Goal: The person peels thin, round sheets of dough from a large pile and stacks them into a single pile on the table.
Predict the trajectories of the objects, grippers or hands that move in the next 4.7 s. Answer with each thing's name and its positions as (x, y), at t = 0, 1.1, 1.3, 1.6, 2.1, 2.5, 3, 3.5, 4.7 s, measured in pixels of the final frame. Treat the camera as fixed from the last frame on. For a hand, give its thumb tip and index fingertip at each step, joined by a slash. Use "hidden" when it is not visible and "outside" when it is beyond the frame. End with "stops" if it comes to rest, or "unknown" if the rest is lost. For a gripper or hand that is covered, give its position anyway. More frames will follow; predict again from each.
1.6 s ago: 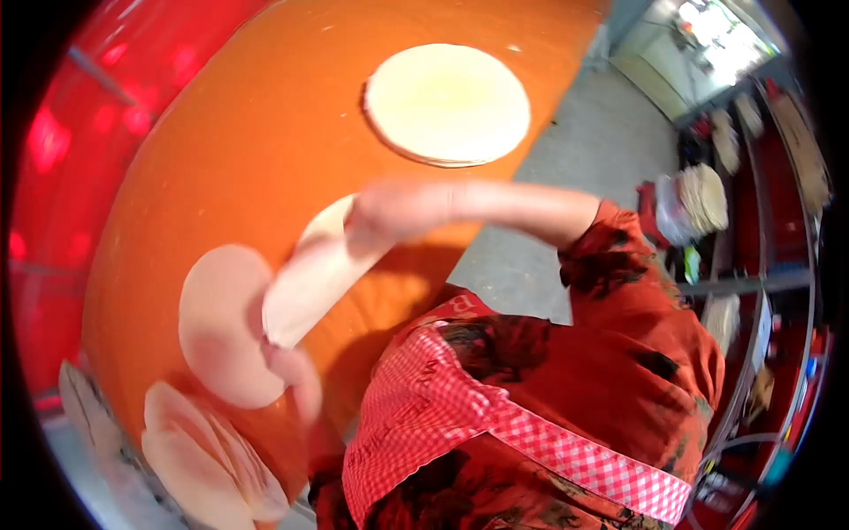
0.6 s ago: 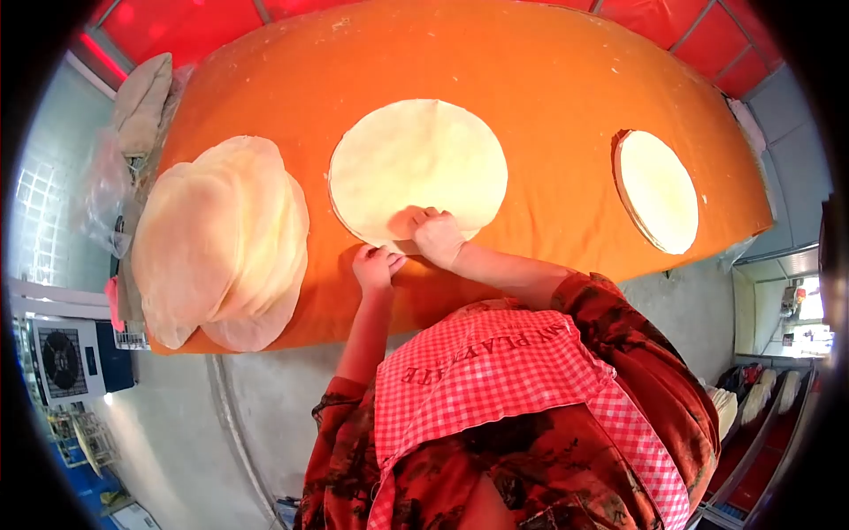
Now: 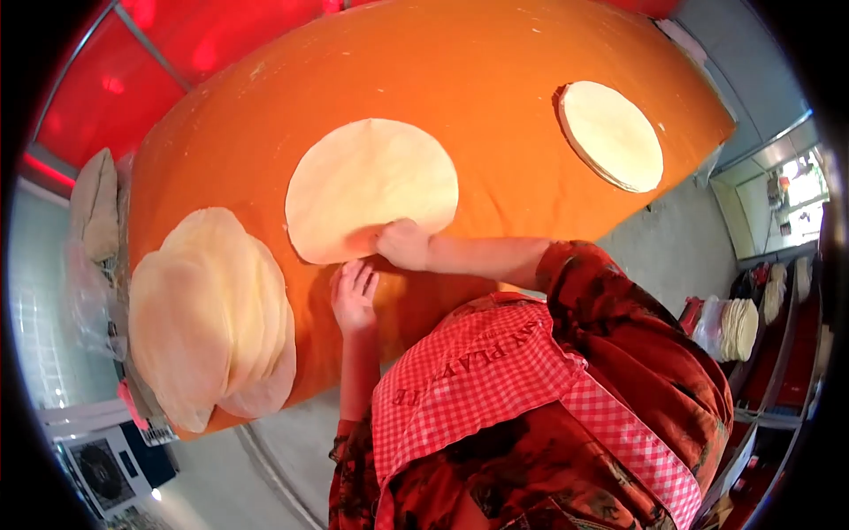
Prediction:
stack of round dough sheets: (371, 188) (470, 162) (514, 123) (488, 172) (487, 173) (474, 174) (459, 175) (461, 174) (471, 174)
left hand: (345, 271)/(347, 264) (352, 215)/(347, 200) (405, 153)/(398, 137) (416, 188)/(408, 178) (412, 196)/(399, 186) (400, 214)/(386, 199) (417, 237)/(416, 222) (412, 233)/(409, 220) (411, 223)/(415, 215)
right hand: (384, 248)/(377, 239) (531, 151)/(529, 146) (574, 124)/(571, 119) (550, 175)/(553, 177) (553, 156)/(563, 153) (511, 182)/(520, 159) (454, 247)/(454, 210) (459, 245)/(455, 211) (454, 246)/(449, 217)

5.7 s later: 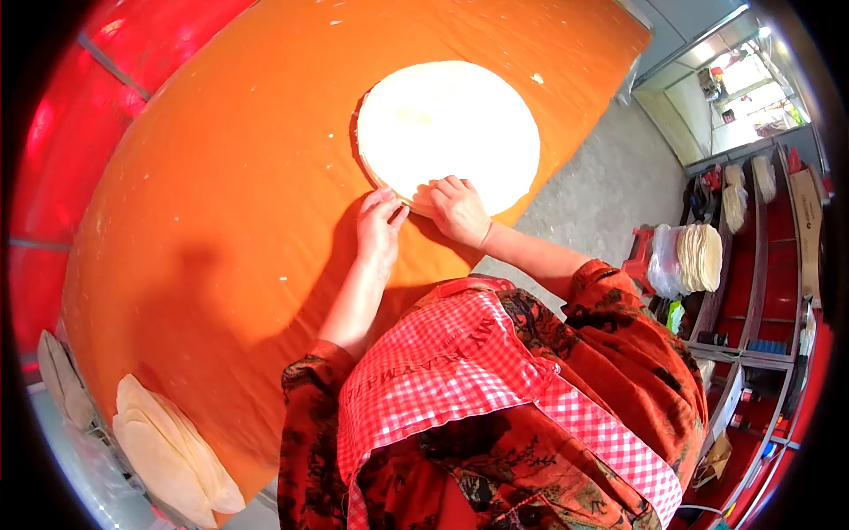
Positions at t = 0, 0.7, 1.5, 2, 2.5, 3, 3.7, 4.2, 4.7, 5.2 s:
bunch of thin round dough sheets: (159, 468) (159, 468) (159, 468) (159, 468) (159, 468) (159, 468) (159, 468) (159, 468) (159, 468) (133, 481)
left hand: (390, 197)/(388, 187) (403, 200)/(394, 187) (433, 181)/(406, 148) (442, 178)/(406, 150) (440, 181)/(412, 157) (292, 298)/(278, 291) (271, 382)/(258, 382) (221, 491)/(218, 488) (194, 510)/(192, 501) (195, 513)/(192, 508)
right hand: (437, 209)/(432, 196) (482, 170)/(481, 143) (538, 80)/(529, 83) (512, 59)/(497, 65) (477, 73)/(480, 56) (445, 131)/(440, 99) (465, 151)/(458, 126) (240, 404)/(227, 396) (200, 496)/(186, 489) (139, 495)/(139, 493)

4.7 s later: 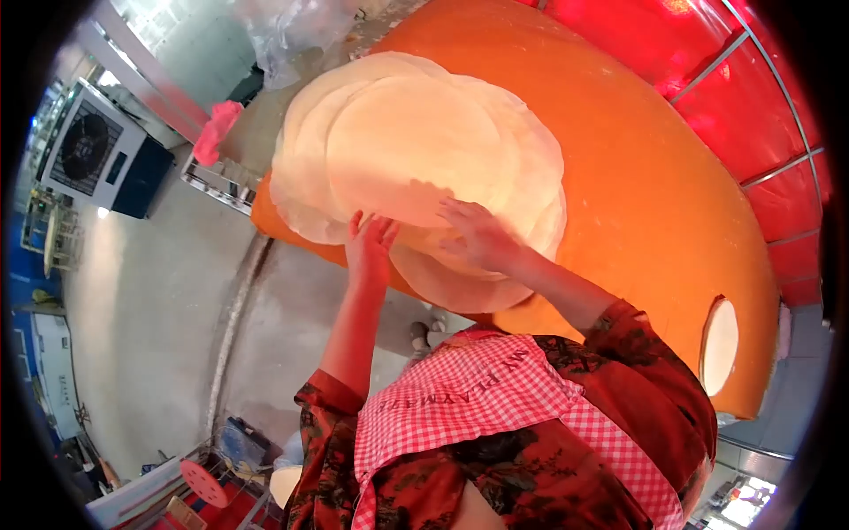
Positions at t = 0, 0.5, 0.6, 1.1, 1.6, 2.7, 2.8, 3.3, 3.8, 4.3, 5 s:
bunch of thin round dough sheets: (414, 148) (411, 100) (431, 135) (422, 142) (422, 146) (408, 154) (411, 151) (415, 136) (415, 135) (398, 131) (419, 155)
left hand: (375, 218)/(365, 208) (359, 217)/(347, 206) (352, 208)/(346, 198) (347, 190)/(345, 190) (348, 185)/(352, 184) (324, 176)/(322, 173) (327, 177)/(325, 175) (315, 157)/(326, 154) (322, 153)/(322, 151) (321, 142)/(326, 142) (329, 167)/(333, 168)
right hand: (445, 239)/(442, 212) (429, 112)/(427, 112) (428, 167)/(425, 162) (409, 205)/(406, 195) (398, 214)/(403, 188) (369, 213)/(369, 203) (366, 211)/(368, 197) (385, 184)/(388, 182) (370, 180)/(369, 173) (341, 173)/(352, 159) (371, 202)/(372, 193)

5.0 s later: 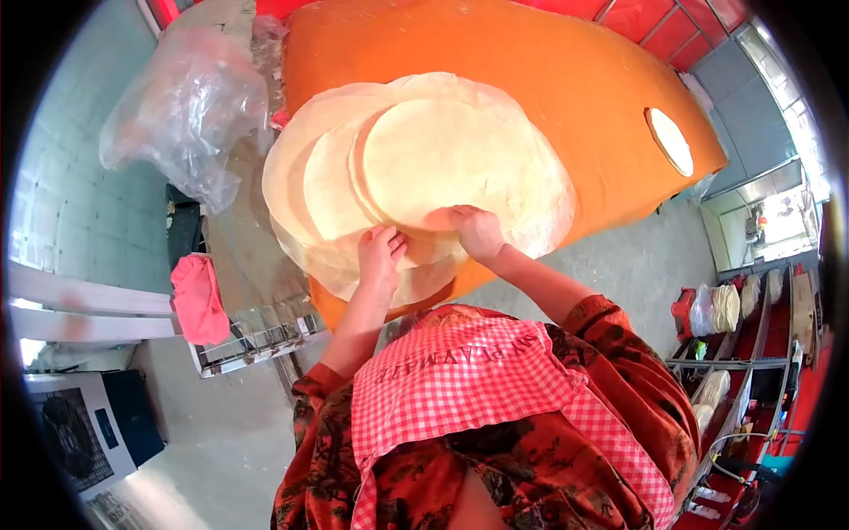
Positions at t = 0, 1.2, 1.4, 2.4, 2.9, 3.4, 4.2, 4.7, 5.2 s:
bunch of thin round dough sheets: (446, 164) (409, 138) (397, 174) (389, 183) (400, 181) (428, 66) (343, 153) (342, 158) (351, 147)
left hand: (389, 227)/(391, 225) (325, 228)/(312, 223) (335, 245)/(337, 239) (342, 244)/(341, 231) (356, 245)/(353, 229) (356, 205)/(353, 197) (295, 226)/(288, 225) (290, 226)/(290, 220) (294, 217)/(301, 207)
right hand: (457, 225)/(451, 217) (424, 196)/(404, 187) (399, 237)/(396, 231) (397, 250)/(388, 228) (399, 255)/(393, 234) (443, 46)/(433, 43) (352, 206)/(350, 204) (343, 224)/(339, 216) (333, 191)/(337, 185)

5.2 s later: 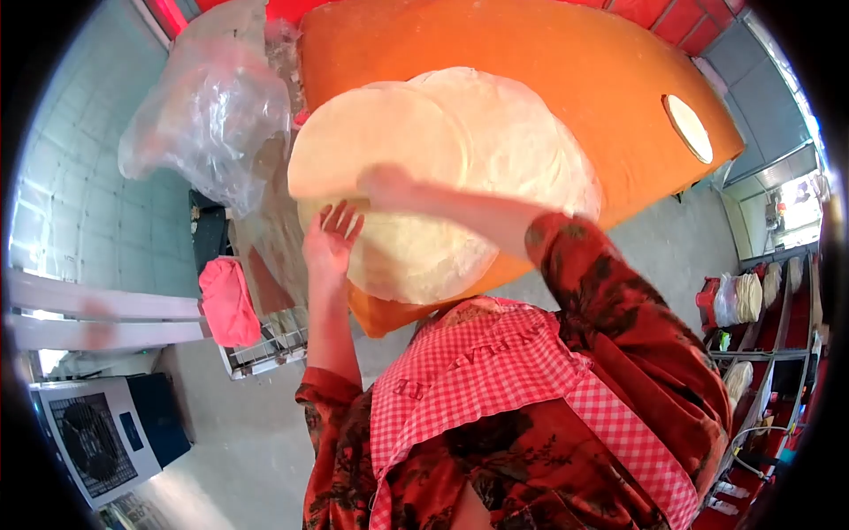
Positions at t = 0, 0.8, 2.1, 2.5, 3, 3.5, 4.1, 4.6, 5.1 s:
bunch of thin round dough sheets: (378, 146) (388, 143) (395, 185) (397, 181) (397, 73) (384, 128) (381, 172) (388, 171) (425, 27)
left hand: (325, 217)/(331, 207) (344, 207)/(349, 205) (374, 267)/(378, 261) (368, 260)/(376, 251) (374, 251)/(368, 244) (360, 257)/(345, 253) (363, 257)/(366, 252) (357, 243)/(368, 233) (401, 200)/(407, 190)
right hand: (362, 190)/(366, 183) (412, 197)/(405, 189) (434, 240)/(428, 232) (425, 246)/(413, 222) (436, 67)/(425, 68) (417, 168)/(409, 166) (417, 220)/(415, 219) (410, 237)/(398, 215) (480, 22)/(457, 12)

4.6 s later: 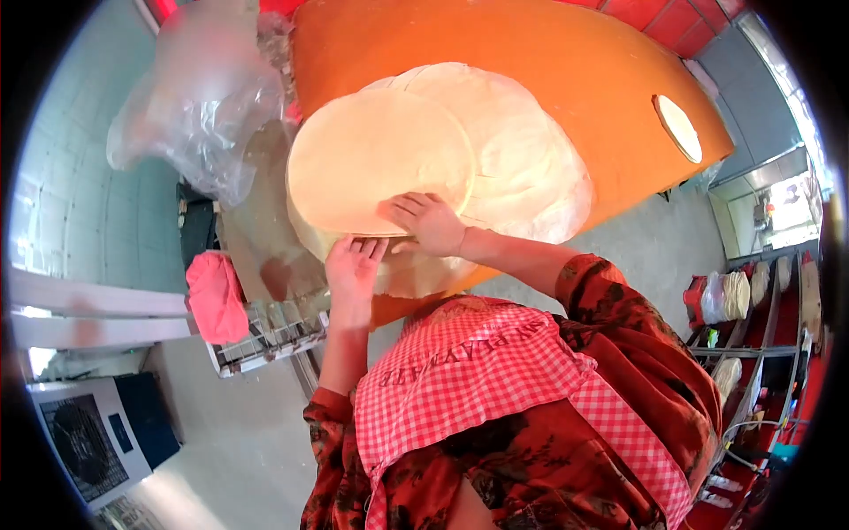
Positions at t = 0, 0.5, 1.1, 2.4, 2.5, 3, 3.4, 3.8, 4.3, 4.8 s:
bunch of thin round dough sheets: (381, 163) (425, 18) (489, 107) (494, 129) (491, 128) (496, 108) (489, 126) (492, 123) (472, 103) (468, 128)
left hand: (349, 236)/(360, 225) (394, 191)/(400, 182) (459, 160)/(457, 158) (452, 181)/(446, 179) (449, 182)/(447, 180) (450, 184)/(451, 186) (457, 184)/(458, 182) (462, 175)/(464, 173) (429, 188)/(421, 187) (433, 184)/(432, 184)
right hand: (402, 229)/(390, 207) (481, 15)/(457, 4) (507, 156)/(502, 147) (516, 170)/(509, 166) (516, 175)/(508, 172) (525, 142)/(513, 137) (511, 177)/(507, 170) (510, 174)/(502, 160) (506, 156)/(493, 152) (494, 184)/(486, 171)

